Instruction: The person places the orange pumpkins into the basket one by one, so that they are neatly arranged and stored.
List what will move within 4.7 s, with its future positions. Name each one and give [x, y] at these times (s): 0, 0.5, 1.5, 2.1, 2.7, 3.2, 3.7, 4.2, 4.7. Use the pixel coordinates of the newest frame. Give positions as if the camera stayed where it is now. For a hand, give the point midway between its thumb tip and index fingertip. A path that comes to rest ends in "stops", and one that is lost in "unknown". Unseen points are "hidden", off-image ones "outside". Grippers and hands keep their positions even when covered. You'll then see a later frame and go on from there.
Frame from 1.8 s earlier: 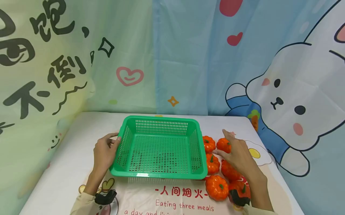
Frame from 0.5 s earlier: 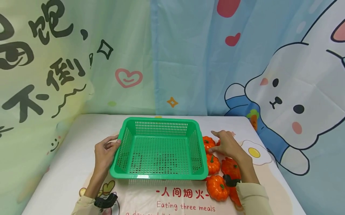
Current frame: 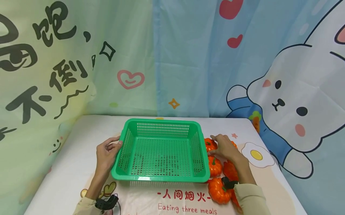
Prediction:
small orange pumpkin: [210, 146] [210, 145] [212, 144] [214, 143] [218, 144] [220, 146] [220, 146] [216, 146] [211, 148]
right hand: [211, 144] [210, 144] [211, 143] [216, 141] [220, 142] [222, 144] [222, 144] [218, 146] [214, 146]

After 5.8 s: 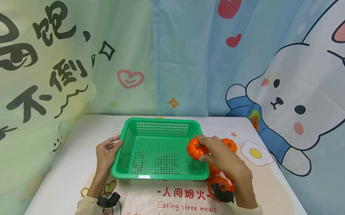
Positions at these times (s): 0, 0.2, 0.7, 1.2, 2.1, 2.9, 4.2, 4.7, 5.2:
small orange pumpkin: [198, 149] [195, 150] [188, 151] [181, 154] [174, 156] [167, 157] [157, 160] [153, 161] [151, 162]
right hand: [200, 147] [198, 147] [192, 148] [184, 151] [177, 153] [170, 156] [161, 158] [157, 159] [155, 160]

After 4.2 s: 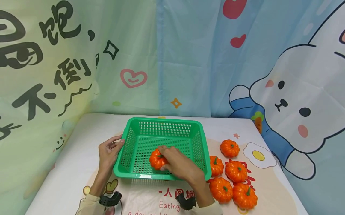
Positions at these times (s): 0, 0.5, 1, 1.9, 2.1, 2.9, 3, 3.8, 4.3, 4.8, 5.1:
small orange pumpkin: [158, 159] [155, 161] [152, 162] [147, 163] [146, 163] [142, 164] [142, 164] [138, 164] stops
right hand: [162, 158] [158, 159] [157, 160] [152, 163] [151, 164] [148, 166] [147, 166] [145, 166] stops

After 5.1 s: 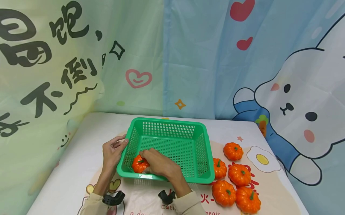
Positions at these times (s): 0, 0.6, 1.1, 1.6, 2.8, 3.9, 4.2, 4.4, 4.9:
right hand: [147, 166] [148, 164] [158, 156] [165, 155] [186, 148] [216, 147] [223, 147] [228, 148] [233, 148]

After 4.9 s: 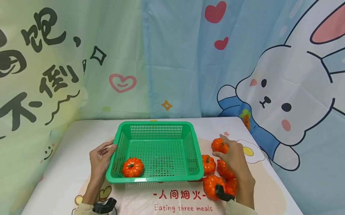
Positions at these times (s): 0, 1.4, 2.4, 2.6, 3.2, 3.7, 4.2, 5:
right hand: [219, 143] [228, 145] [226, 143] [227, 144] [226, 144] stops

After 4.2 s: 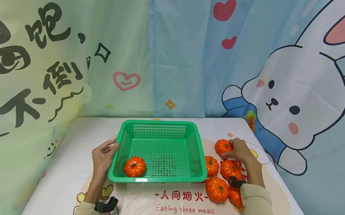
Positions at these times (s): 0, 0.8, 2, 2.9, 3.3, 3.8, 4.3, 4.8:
small orange pumpkin: [224, 148] [223, 147] [224, 147] [221, 147] [221, 147] [221, 147] [218, 145] [215, 146]
right hand: [228, 147] [228, 146] [228, 145] [226, 146] [226, 145] [225, 144] [222, 144] [219, 144]

